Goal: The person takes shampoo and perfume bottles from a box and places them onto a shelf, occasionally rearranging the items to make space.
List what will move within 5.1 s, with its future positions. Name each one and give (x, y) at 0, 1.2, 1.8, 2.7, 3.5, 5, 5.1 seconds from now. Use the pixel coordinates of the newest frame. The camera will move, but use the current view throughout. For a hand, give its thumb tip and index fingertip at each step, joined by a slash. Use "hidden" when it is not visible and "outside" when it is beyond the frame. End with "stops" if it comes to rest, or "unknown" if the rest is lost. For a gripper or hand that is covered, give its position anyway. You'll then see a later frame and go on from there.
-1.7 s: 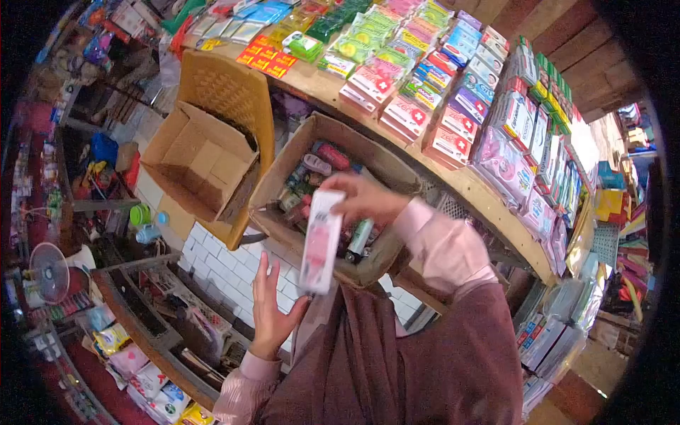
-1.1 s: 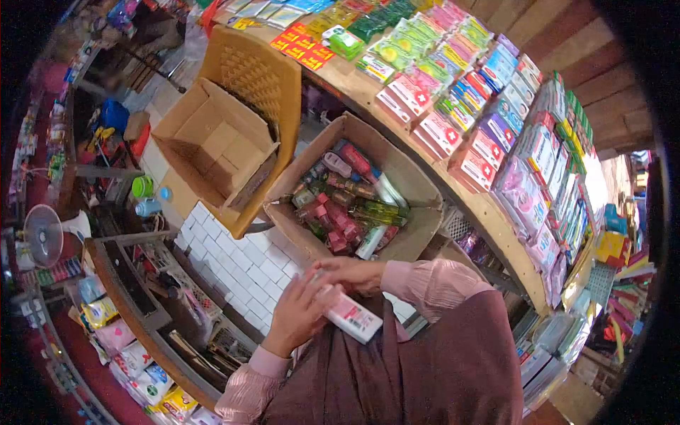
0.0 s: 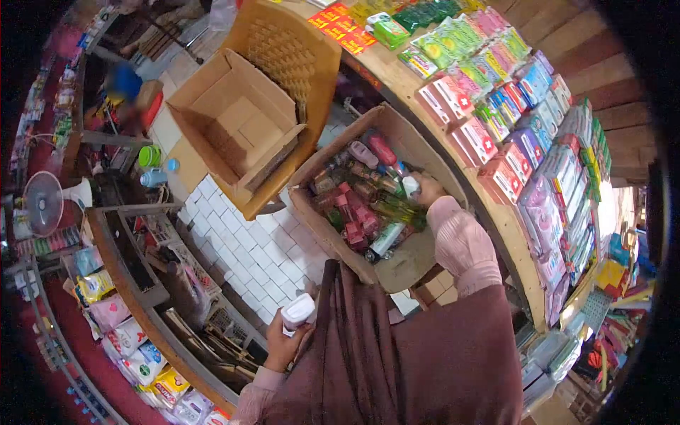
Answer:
white Zinc shampoo bottle with red label: (296, 313) (94, 365) (71, 325) (42, 303) (72, 318) stops
white Zinc shampoo bottle with black label: (411, 186) (78, 370) (59, 302) hidden hidden (26, 305) (26, 305)
blue-capped Head & Shoulders bottle: hidden (26, 295) (26, 295) (26, 295) (26, 295) (29, 313) (30, 313)
left hand: (310, 325)/(296, 309) (94, 373)/(96, 356) (71, 331)/(72, 316) (36, 302)/(46, 301) (72, 318)/(72, 314) (74, 321)/(79, 317) (73, 320)/(78, 316)
right hand: (415, 193)/(410, 175) (110, 336)/(95, 326) (63, 281)/(61, 278) unknown

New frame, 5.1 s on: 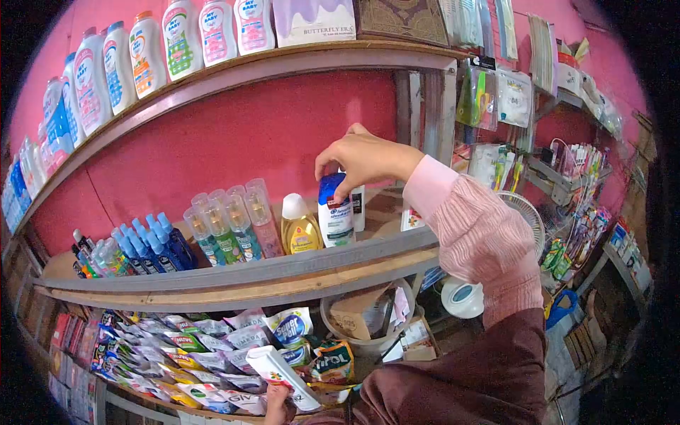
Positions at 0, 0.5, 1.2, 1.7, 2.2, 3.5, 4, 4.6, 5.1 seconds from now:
white Zinc shampoo bottle with red label: (283, 378) (281, 377) (299, 372) (300, 372) (307, 372) (346, 315) (298, 283) (422, 134) (422, 159)
white Zinc shampoo bottle with black label: (359, 209) (354, 192) (395, 197) stops
left hand: (278, 386)/(288, 377) (281, 382)/(289, 384) (304, 383)/(308, 383) (298, 377)/(303, 376) (308, 379)/(313, 376) (341, 329)/(348, 306) (279, 306)/(307, 259) (337, 342)/(325, 296) (438, 201)/(442, 144)
right hand: (339, 203)/(324, 179) (351, 177)/(343, 156) (401, 181)/(388, 162) (392, 176)/(406, 167) (395, 174)/(400, 170) (359, 289)/(330, 259) (363, 319)/(351, 268) (427, 125)/(421, 99) (420, 156)/(408, 149)

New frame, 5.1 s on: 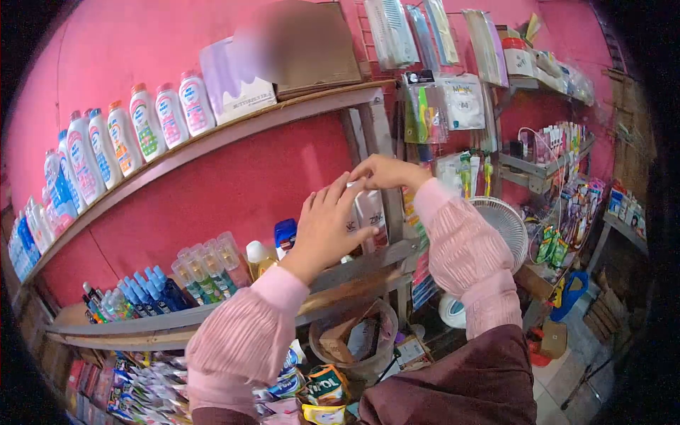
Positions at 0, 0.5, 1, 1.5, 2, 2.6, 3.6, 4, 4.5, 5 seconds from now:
white Zinc shampoo bottle with red label: (361, 191) (365, 203) (369, 208) (367, 207) (365, 204) (361, 204) hidden hidden hidden hidden
left hand: (369, 229)/(360, 178) (367, 224)/(352, 166) (361, 225)/(352, 169) (346, 227)/(346, 171) (350, 229)/(344, 173) (338, 404)/(339, 393) unknown
right hand: (361, 188)/(350, 184) (364, 203)/(354, 189) (374, 223)/(352, 194) (377, 226)/(348, 190) (374, 225)/(351, 178) (494, 311)/(499, 272) unknown

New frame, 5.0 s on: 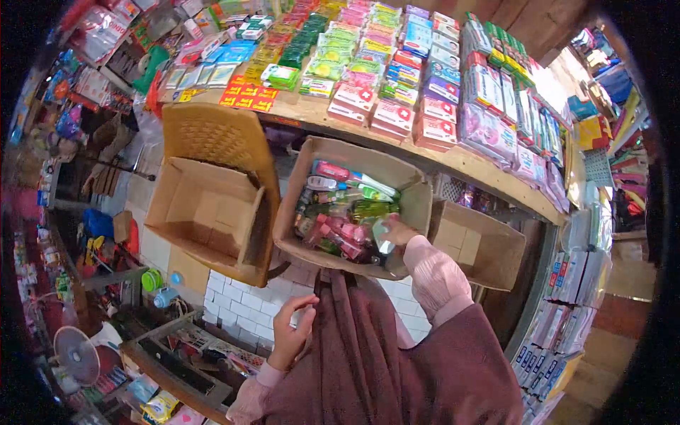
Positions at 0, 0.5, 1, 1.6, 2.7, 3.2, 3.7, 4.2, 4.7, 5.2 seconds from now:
white Zinc shampoo bottle with green label: (382, 236) (356, 266) (277, 294) (280, 300) (264, 324) (230, 377) (265, 354) (271, 336) (274, 340) (278, 343)
white bottle with green cap: (376, 187) (376, 187) (376, 187) (364, 180) (349, 191) (266, 276) (372, 191) (375, 186) stops
left hand: (313, 310)/(312, 298) (325, 288)/(314, 269) (269, 299)/(279, 293) (274, 307)/(286, 305) (263, 335)/(278, 304) (236, 383)/(238, 348) (247, 357)/(269, 336) (248, 339)/(280, 319) (256, 343)/(283, 323) (260, 346)/(288, 325)
right hand: (378, 236)/(378, 222) (376, 283)/(364, 248) (345, 224)/(342, 220) (369, 180)/(357, 172) (383, 187)/(380, 154) (298, 270)/(290, 247) (389, 193)/(378, 186) (358, 212)/(354, 204) (334, 231)/(335, 213) (340, 242)/(342, 220)

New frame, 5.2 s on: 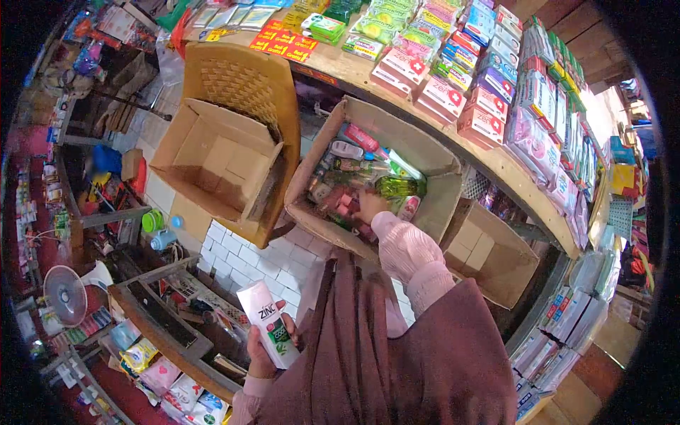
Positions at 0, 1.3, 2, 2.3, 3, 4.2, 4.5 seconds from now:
white Zinc shampoo bottle with green label: (269, 324) (247, 320) (183, 355) (158, 379) hidden (78, 389) (76, 389)
red-pink perfume spray bottle: (361, 138) (361, 141) (174, 358) (142, 380) (130, 401) (112, 380) (110, 378)
left hand: (249, 324)/(283, 302) (228, 319)/(260, 303) (165, 361)/(172, 339) (150, 388)/(153, 370) (139, 420)/(132, 396) (118, 395)/(118, 380) (116, 393)/(116, 378)
right hand: (354, 217)/(361, 194) (364, 152)/(372, 136) (182, 351)/(162, 349) (128, 383)/(118, 378) unknown

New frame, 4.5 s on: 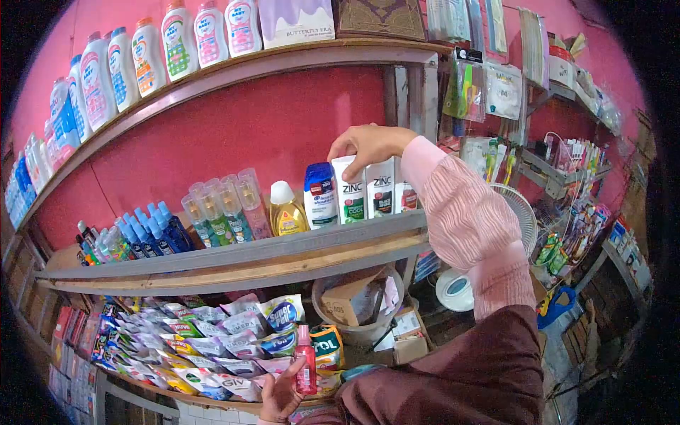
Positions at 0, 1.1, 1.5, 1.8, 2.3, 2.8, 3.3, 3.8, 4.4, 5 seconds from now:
red-pink perfume spray bottle: (305, 363) (310, 368) (310, 365) (279, 352) (170, 355) (128, 351) (129, 365) (140, 372) (85, 334) (112, 253)
left hand: (266, 374)/(303, 359) (271, 380)/(309, 365) (279, 377)/(309, 362) (281, 374)/(254, 335) (184, 376)/(158, 332) (139, 373)/(140, 350) (130, 375)/(145, 359) (139, 384)/(167, 383) (107, 363)/(129, 352) (116, 348)/(128, 344)
right hand: (350, 179)/(333, 161) (353, 185)/(340, 169) (348, 177)/(331, 141) (292, 181)/(282, 158) (158, 329)/(161, 319) (113, 330)/(114, 321) (115, 354)/(112, 343) (125, 349)/(128, 341) (85, 323)/(82, 312) (110, 245)/(110, 235)

